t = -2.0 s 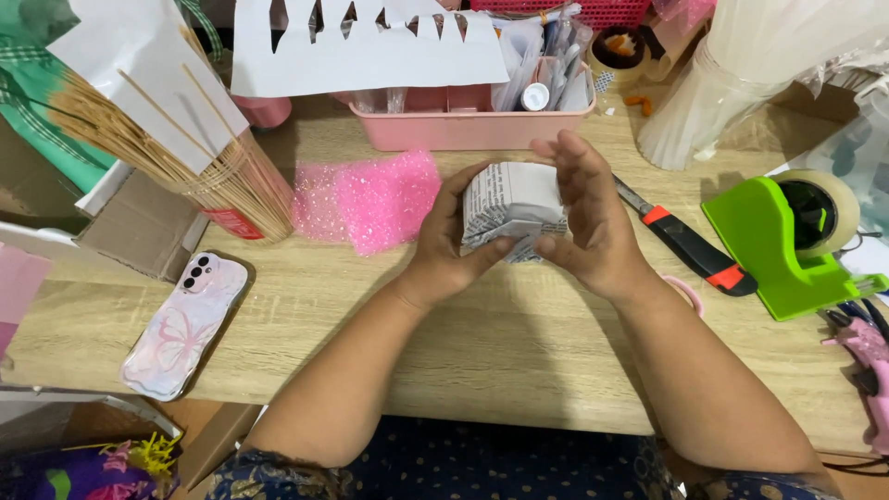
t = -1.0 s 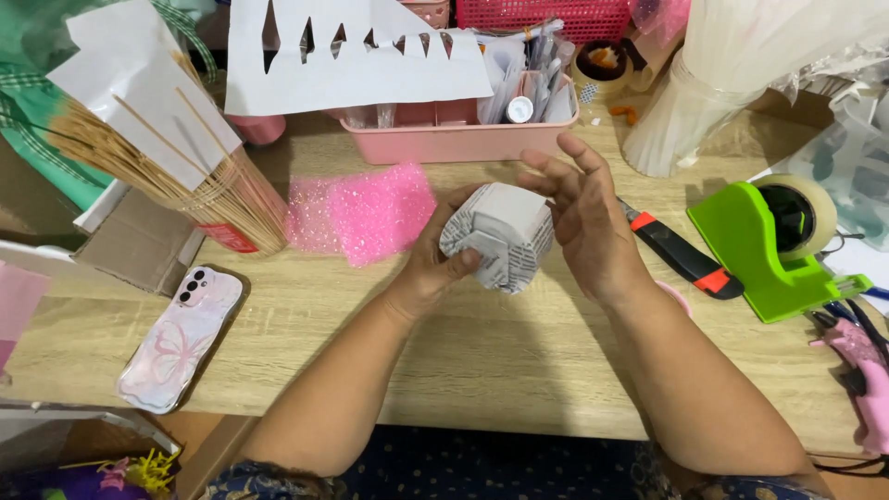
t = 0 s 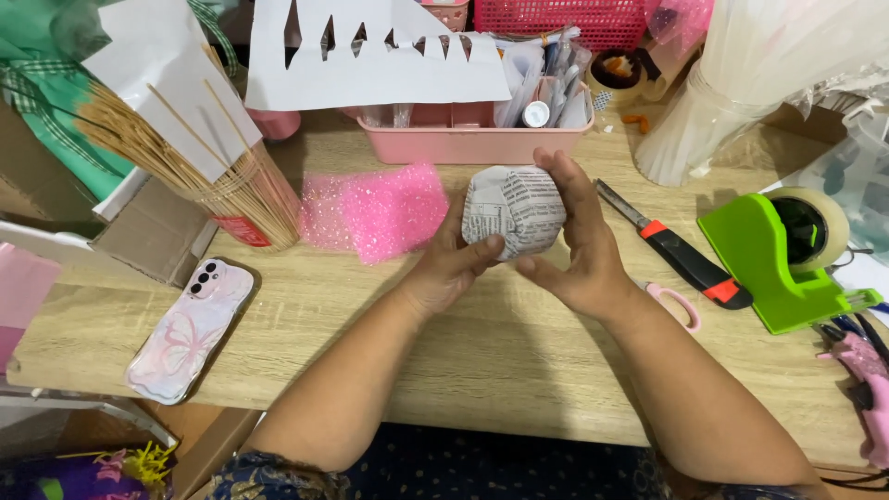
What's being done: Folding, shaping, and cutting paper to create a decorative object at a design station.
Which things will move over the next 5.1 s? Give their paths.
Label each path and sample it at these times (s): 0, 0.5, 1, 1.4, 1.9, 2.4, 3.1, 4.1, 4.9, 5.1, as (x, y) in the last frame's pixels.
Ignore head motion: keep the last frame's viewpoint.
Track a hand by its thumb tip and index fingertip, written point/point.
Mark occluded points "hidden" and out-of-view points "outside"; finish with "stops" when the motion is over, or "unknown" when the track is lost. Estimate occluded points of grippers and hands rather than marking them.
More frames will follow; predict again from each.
round newspaper-wrapped bundle: (513, 211) (497, 195) (525, 195) (525, 220) (519, 224) (514, 220) (516, 220) (517, 235) (526, 258) (494, 329)
left hand: (503, 238)/(490, 179) (462, 194)/(479, 169) (521, 264)/(484, 170) (505, 237)/(503, 192) (496, 217)/(503, 201) (479, 203)/(519, 216) (473, 198)/(522, 229) (465, 203)/(467, 166) (395, 185)/(405, 156) (402, 191)/(419, 159)
right hand: (509, 263)/(559, 153) (510, 286)/(587, 140) (515, 240)/(557, 154) (579, 185)/(546, 160) (555, 203)/(538, 162) (526, 268)/(527, 163) (497, 278)/(534, 165) (505, 290)/(519, 191) (478, 241)/(509, 185) (459, 379)/(464, 264)

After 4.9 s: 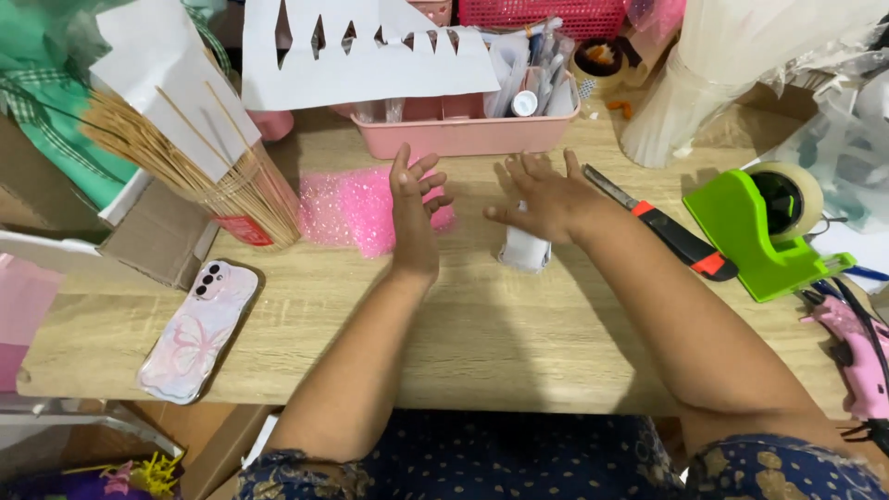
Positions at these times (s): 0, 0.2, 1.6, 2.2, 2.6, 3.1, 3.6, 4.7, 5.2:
round newspaper-wrapped bundle: (526, 240) (499, 310) (526, 203) (536, 220) (533, 233) (540, 259) (515, 231) (492, 198) (485, 197)
white paper sheet with diamond cutouts: (363, 54) (363, 54) (363, 54) (363, 54) (363, 54) (363, 54) (349, 35) (490, 91) (533, 155)
left hand: (400, 174)/(405, 146) (407, 179)/(419, 149) (520, 225)/(502, 184) (504, 217)/(523, 212) (514, 216)/(495, 193) (543, 307)/(537, 213) (517, 269)/(516, 202) (506, 239)/(472, 166) (493, 234)/(468, 162)
right hand: (480, 225)/(507, 172) (467, 360)/(467, 249) (598, 297)/(581, 172) (524, 267)/(607, 163) (516, 281)/(538, 187) (536, 220)/(542, 166) (486, 70)/(481, 77) outside (649, 122)/(721, 53)

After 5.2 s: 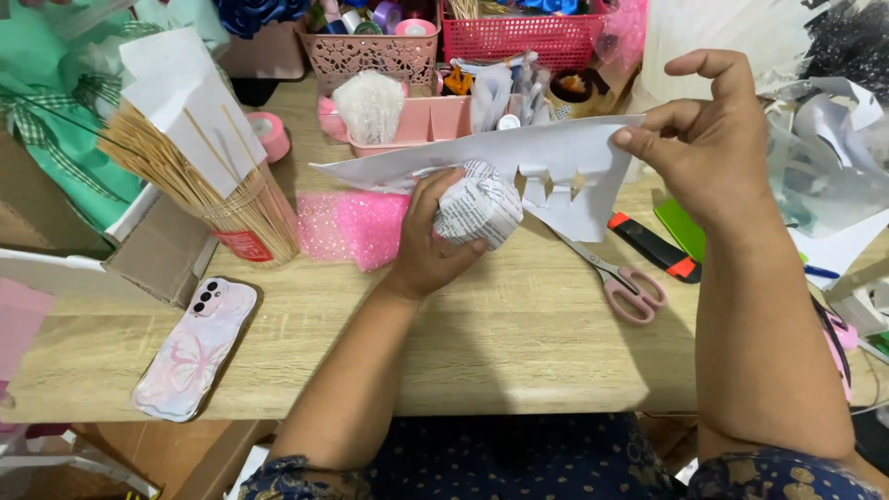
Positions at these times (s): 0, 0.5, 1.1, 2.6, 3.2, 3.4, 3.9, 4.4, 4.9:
round newspaper-wrapped bundle: (478, 206) (522, 273) (524, 285) stops
white paper sheet with diamond cutouts: (521, 164) (551, 186) (511, 180) (481, 181) (485, 178) (478, 177) (472, 181) (464, 206) (475, 211)
left hand: (486, 239)/(461, 174) (509, 307)/(528, 255) (512, 247)/(464, 174) (534, 269)/(507, 204) (522, 257)/(513, 225) (519, 245)/(518, 245) (511, 243)/(509, 244) (520, 247)/(516, 252) (548, 270)/(540, 260)
right hand: (619, 134)/(675, 75) (631, 129)/(707, 97) (623, 165)/(625, 133) (531, 243)/(537, 220) (529, 250)/(537, 246) (529, 242)/(535, 237) (528, 239)/(540, 231) (531, 236)/(528, 231) (509, 270)/(525, 220)

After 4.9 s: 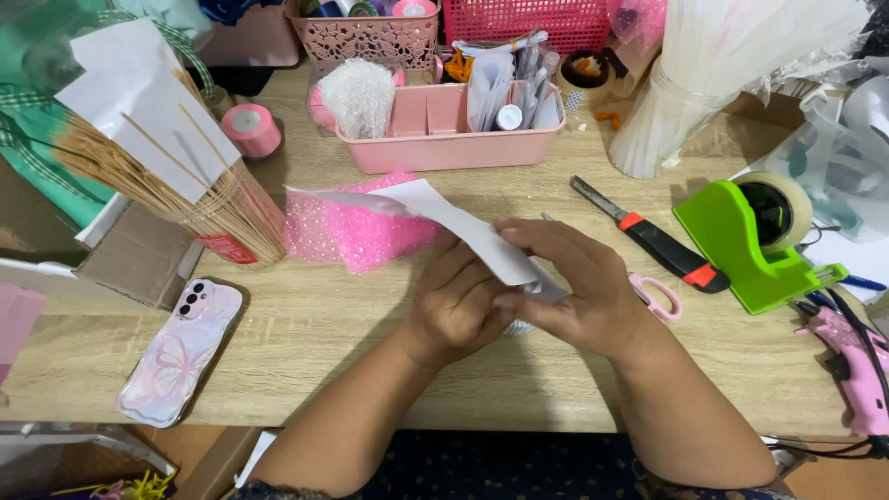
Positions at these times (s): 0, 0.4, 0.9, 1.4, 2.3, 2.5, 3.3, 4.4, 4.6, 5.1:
round newspaper-wrapped bundle: (514, 308) (520, 294) (428, 306) (520, 304) (518, 330) (519, 323) (520, 315) (523, 326) (527, 327) (522, 321)
white paper sheet with diamond cutouts: (451, 222) (681, 189) (524, 289) (516, 307) (504, 305) (505, 296) (506, 283) (521, 325) (522, 332) (517, 325)
left hand: (529, 293)/(524, 278) (521, 340)/(536, 253) (444, 371)/(415, 246) (533, 345)/(532, 281) (521, 453)/(518, 322) (541, 413)/(512, 319) (507, 328)/(493, 335) (520, 392)/(502, 309) (522, 372)/(506, 317) (527, 361)/(501, 307)
right hand: (487, 291)/(506, 235) (817, 179)/(784, 209) (537, 400)/(519, 383) (554, 428)/(533, 413) (553, 377)/(546, 365) (552, 318)/(551, 315) (539, 292)/(537, 288) (593, 435)/(586, 414) (604, 453)/(546, 399) (597, 432)/(554, 383)

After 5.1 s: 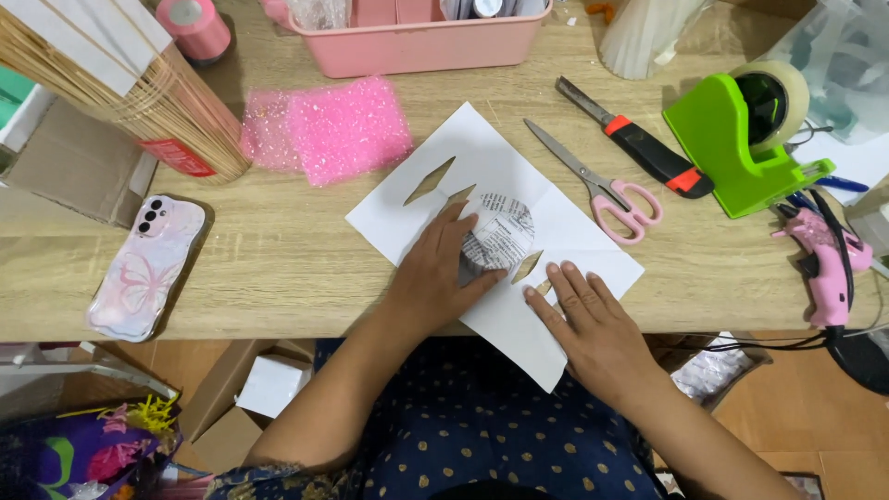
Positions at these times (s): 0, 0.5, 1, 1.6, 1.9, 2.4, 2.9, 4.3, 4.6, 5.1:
round newspaper-wrapped bundle: (496, 232) (501, 227) (504, 238) (508, 234) (507, 230) (504, 235) (501, 242) (478, 258) stops
white paper sheet with diamond cutouts: (493, 239) (495, 246) (497, 247) (483, 210) (485, 205) (490, 206) (490, 218) (507, 243) stops
left hand: (501, 272)/(474, 218) (508, 269)/(475, 217) (505, 277)/(483, 226) (503, 282)/(504, 239) (498, 260)/(497, 247) (490, 258)/(470, 265) (500, 275)/(509, 251) (525, 331)/(498, 254) (531, 330)/(498, 254) (532, 329)/(498, 254)
right hand: (569, 339)/(528, 293) (530, 347)/(485, 332) (533, 342)/(489, 336) (536, 235)/(542, 223) (533, 212)/(536, 212) (516, 215)/(528, 214) (512, 228)/(531, 220) (755, 160)/(759, 146) (834, 137)/(809, 159) (841, 174)/(835, 182)

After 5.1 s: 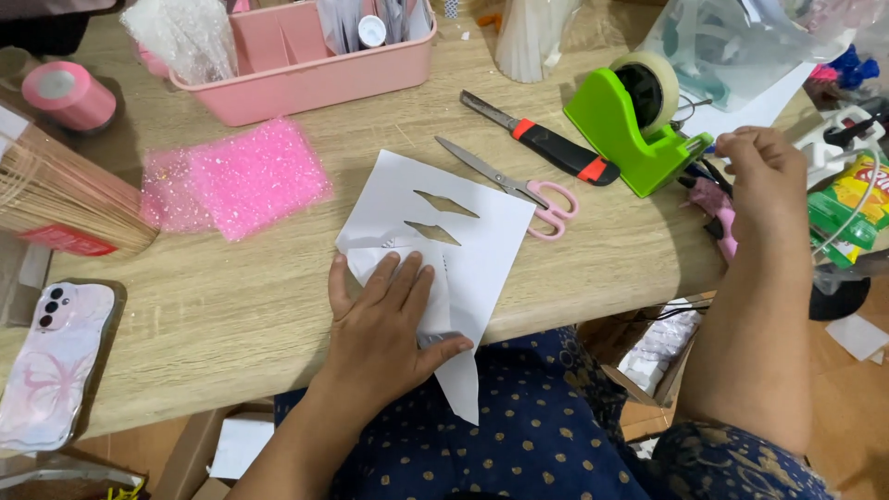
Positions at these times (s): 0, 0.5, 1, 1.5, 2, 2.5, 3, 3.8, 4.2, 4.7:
left hand: (474, 343)/(428, 275) (475, 347)/(429, 275) (471, 351)/(430, 273) (469, 355)/(428, 272) (467, 359)/(424, 273) (469, 359)/(425, 274) (468, 359)/(423, 273) (383, 327)/(409, 274) (403, 319)/(413, 283) (410, 326)/(426, 289)
right hand: (726, 141)/(723, 148) (681, 183)/(682, 199) (466, 251)/(489, 263) (436, 252)/(458, 250) (432, 248)/(444, 240) (458, 253)/(448, 241) (475, 263)/(444, 233) (436, 339)/(422, 345) (459, 308)/(454, 305) (492, 307)/(459, 303)

